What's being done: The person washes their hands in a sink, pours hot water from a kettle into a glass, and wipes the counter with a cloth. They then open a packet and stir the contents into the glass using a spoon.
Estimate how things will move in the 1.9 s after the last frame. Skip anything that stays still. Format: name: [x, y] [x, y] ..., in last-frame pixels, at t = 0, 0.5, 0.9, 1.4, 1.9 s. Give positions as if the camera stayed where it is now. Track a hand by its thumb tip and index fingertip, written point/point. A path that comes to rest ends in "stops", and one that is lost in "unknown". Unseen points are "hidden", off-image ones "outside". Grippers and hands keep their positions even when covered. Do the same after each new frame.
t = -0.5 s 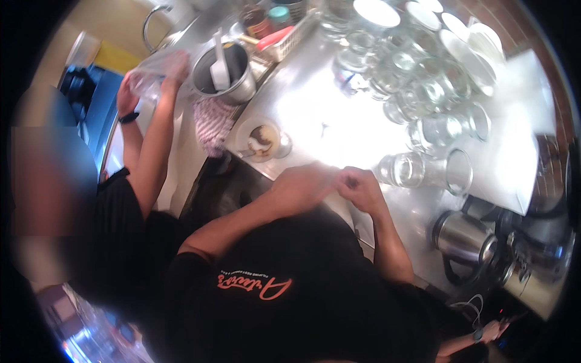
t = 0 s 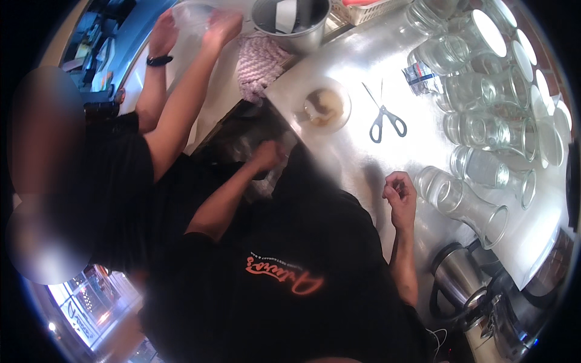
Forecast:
left hand: [283, 152]/[281, 151] [277, 142]/[276, 138] [281, 134]/[279, 127] [279, 150]/[283, 144] [305, 135]/[295, 70]
right hand: [384, 187]/[385, 180] [407, 149]/[409, 143] [427, 94]/[431, 90] [429, 84]/[433, 87] [425, 88]/[426, 88]

